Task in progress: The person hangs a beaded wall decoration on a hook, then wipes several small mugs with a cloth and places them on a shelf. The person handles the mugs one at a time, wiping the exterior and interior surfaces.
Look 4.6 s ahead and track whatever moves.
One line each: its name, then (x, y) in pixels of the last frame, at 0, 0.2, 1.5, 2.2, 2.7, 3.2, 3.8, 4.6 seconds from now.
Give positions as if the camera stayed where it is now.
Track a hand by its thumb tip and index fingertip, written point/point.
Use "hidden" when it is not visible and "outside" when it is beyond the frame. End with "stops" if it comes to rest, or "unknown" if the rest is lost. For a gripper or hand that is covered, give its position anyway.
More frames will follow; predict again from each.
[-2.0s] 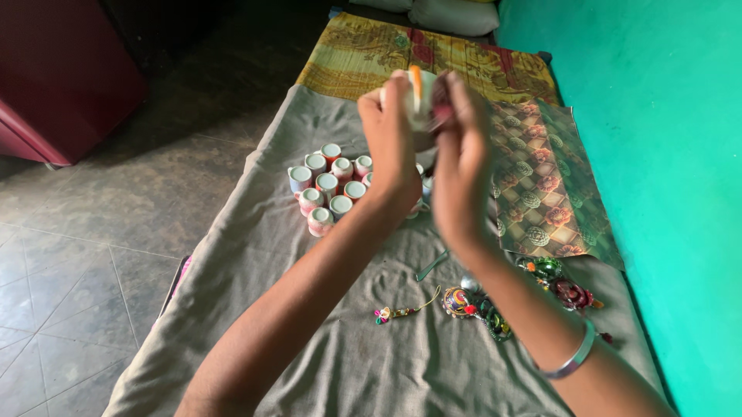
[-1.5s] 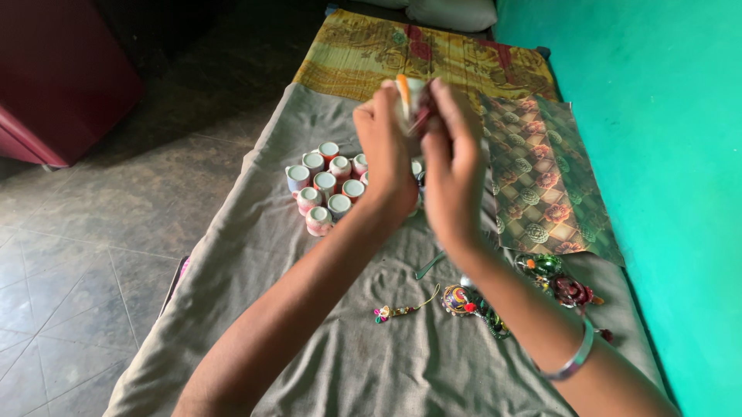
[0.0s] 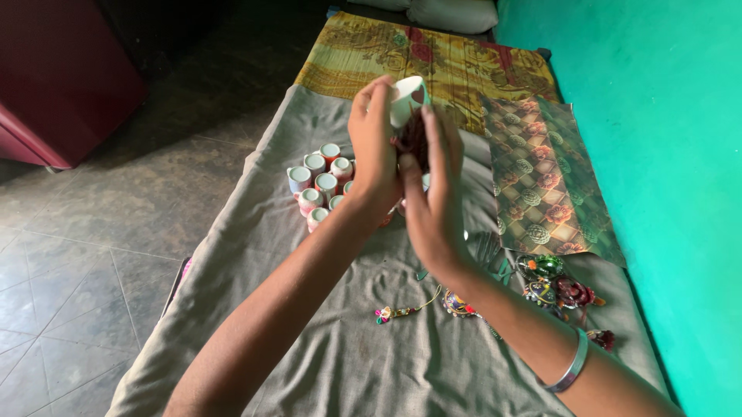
white printed mug with orange handle: (406, 107) (430, 137) (425, 129) (436, 150) (433, 157) (419, 135) (433, 140) (441, 143)
dark maroon cloth: (413, 139) (452, 108) (426, 169) (450, 176) (444, 186) (442, 181) (439, 175) (469, 167)
left hand: (386, 87)/(393, 78) (414, 115)/(420, 103) (402, 117)/(416, 105) (414, 142)/(422, 123) (412, 147)/(419, 131) (399, 125)/(411, 113) (412, 126)/(433, 117) (411, 115)/(429, 101)
right hand: (413, 156)/(433, 115) (462, 105)/(449, 102) (454, 135)/(456, 105) (473, 109)/(454, 101) (466, 108)/(455, 91) (435, 131)/(438, 91) (457, 118)/(451, 80) (482, 113)/(455, 113)

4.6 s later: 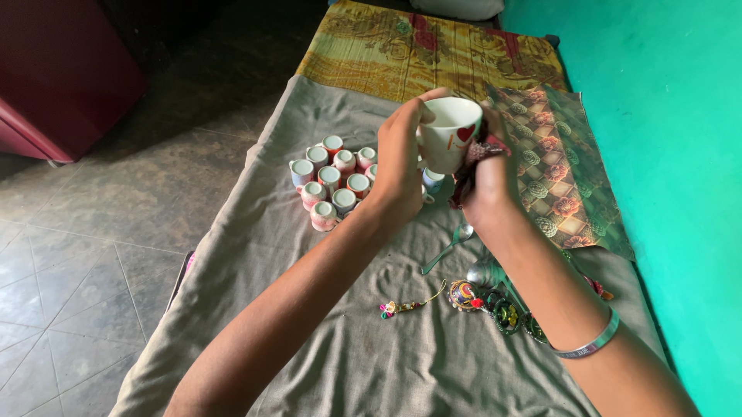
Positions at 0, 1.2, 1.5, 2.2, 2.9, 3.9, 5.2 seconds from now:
white printed mug with orange handle: (448, 134) (433, 123) (434, 136) (430, 130) (429, 123) (443, 111) (407, 101)
dark maroon cloth: (477, 160) (460, 139) (455, 134) (460, 150) (452, 158) (461, 154) (442, 117)
left hand: (417, 106)/(436, 91) (422, 88)/(426, 113) (424, 94)/(424, 107) (416, 90)/(421, 92) (432, 93)/(416, 85) (405, 66)/(419, 121) (372, 81)/(410, 86)
right hand: (491, 104)/(463, 104) (454, 113)/(454, 78) (468, 97)/(448, 84) (468, 101)/(442, 104) (474, 108)/(451, 92) (501, 111)/(492, 72) (434, 129)/(443, 109)

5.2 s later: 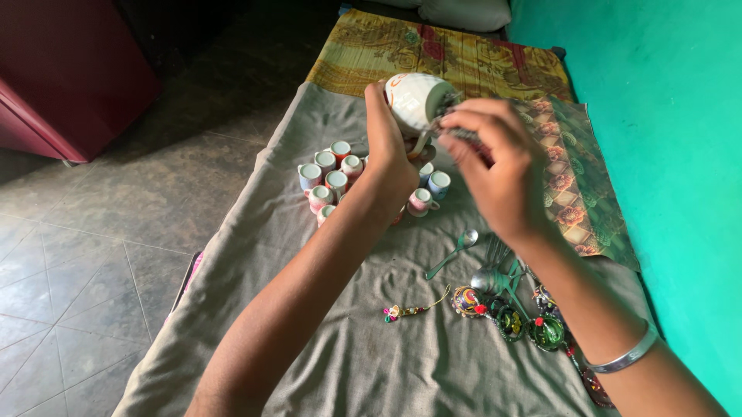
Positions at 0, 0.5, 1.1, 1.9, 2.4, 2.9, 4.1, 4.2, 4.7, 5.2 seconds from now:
white printed mug with orange handle: (415, 104) (420, 113) (418, 111) (414, 116) (416, 114) (418, 111) (462, 132) (463, 132) (463, 132) (445, 126)
dark maroon cloth: (452, 120) (457, 116) (450, 127) (442, 132) (456, 127) (450, 123) (475, 105) (475, 102) (485, 111) (466, 126)
left hand: (381, 83)/(419, 89) (388, 92)/(426, 106) (387, 90)/(422, 102) (382, 94)/(418, 105) (381, 94)/(415, 107) (380, 89)/(415, 98) (448, 87)/(451, 111) (451, 91)/(452, 107) (452, 89)/(448, 102) (435, 81)/(432, 90)
right hand: (444, 132)/(454, 113) (445, 123)/(454, 107) (432, 141)/(439, 123) (432, 147)/(440, 131) (444, 138)/(449, 123) (432, 133)/(440, 118) (488, 63)/(460, 67) (488, 71)/(461, 72) (495, 68)/(455, 79) (490, 83)/(474, 92)

